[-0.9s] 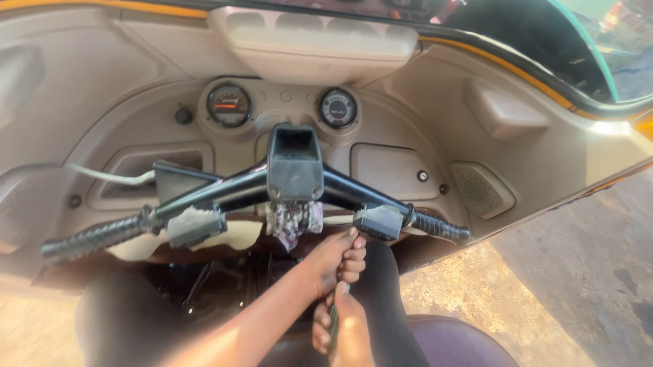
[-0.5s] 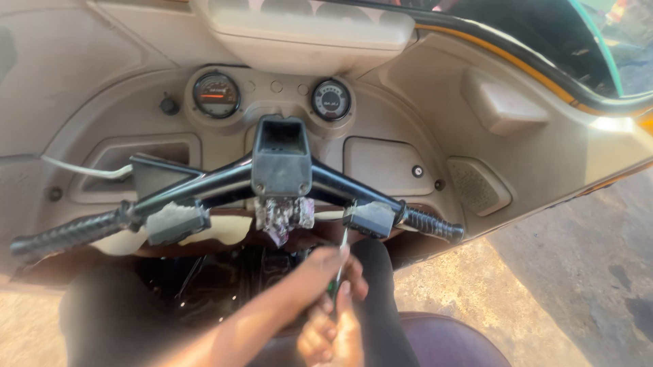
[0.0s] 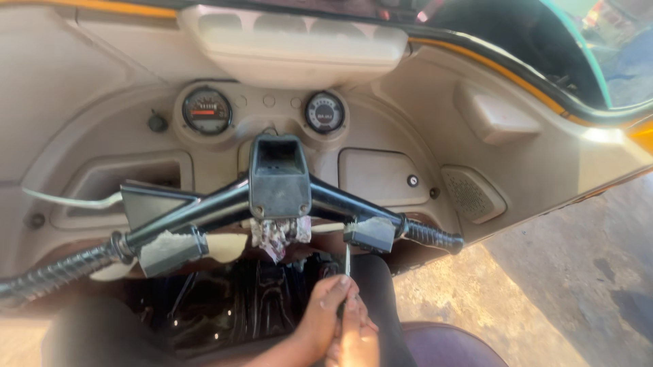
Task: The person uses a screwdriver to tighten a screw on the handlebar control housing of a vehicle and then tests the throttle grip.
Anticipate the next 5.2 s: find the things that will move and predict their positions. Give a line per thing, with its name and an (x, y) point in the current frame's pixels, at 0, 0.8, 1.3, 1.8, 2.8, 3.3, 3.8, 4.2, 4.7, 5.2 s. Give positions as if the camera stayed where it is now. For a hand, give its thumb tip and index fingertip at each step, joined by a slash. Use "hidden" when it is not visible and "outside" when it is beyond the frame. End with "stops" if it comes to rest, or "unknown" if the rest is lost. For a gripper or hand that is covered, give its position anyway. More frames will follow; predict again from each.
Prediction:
green-handled screwdriver: (347, 283) (348, 306) (350, 295) (346, 307) (346, 308) (356, 304) (341, 301) (348, 288) (347, 318) (350, 302)
left hand: (346, 276)/(350, 299) (350, 266)/(351, 288) (353, 263)/(361, 276) (352, 260)/(360, 263) (346, 270)/(360, 289) (351, 265)/(356, 282) (343, 253)/(356, 267) (349, 260)/(355, 267) (350, 251)/(352, 262) (352, 256)/(358, 279)
right hand: (356, 297)/(339, 312) (346, 313)/(337, 319) (352, 306)/(335, 306) (346, 301)/(341, 330) (358, 310)/(338, 330) (366, 308)/(354, 314) (339, 303)/(328, 311) (347, 298)/(338, 310) (357, 320)/(337, 344) (353, 311)/(355, 302)

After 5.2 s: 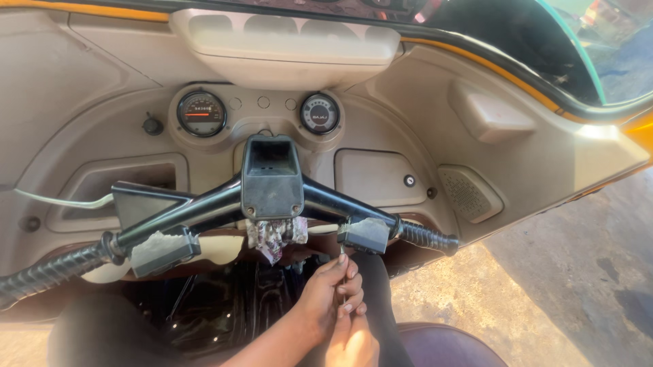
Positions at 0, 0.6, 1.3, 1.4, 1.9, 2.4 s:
left hand: (344, 252)/(350, 274) (350, 262)/(357, 269) (347, 251)/(346, 241) (347, 248)/(347, 244) (347, 240)/(355, 248) (346, 249)/(348, 266)
right hand: (346, 308)/(349, 299) (355, 303)/(335, 299) (343, 300)/(328, 317) (342, 297)/(328, 315) (357, 296)/(338, 315) (353, 305)/(337, 323)

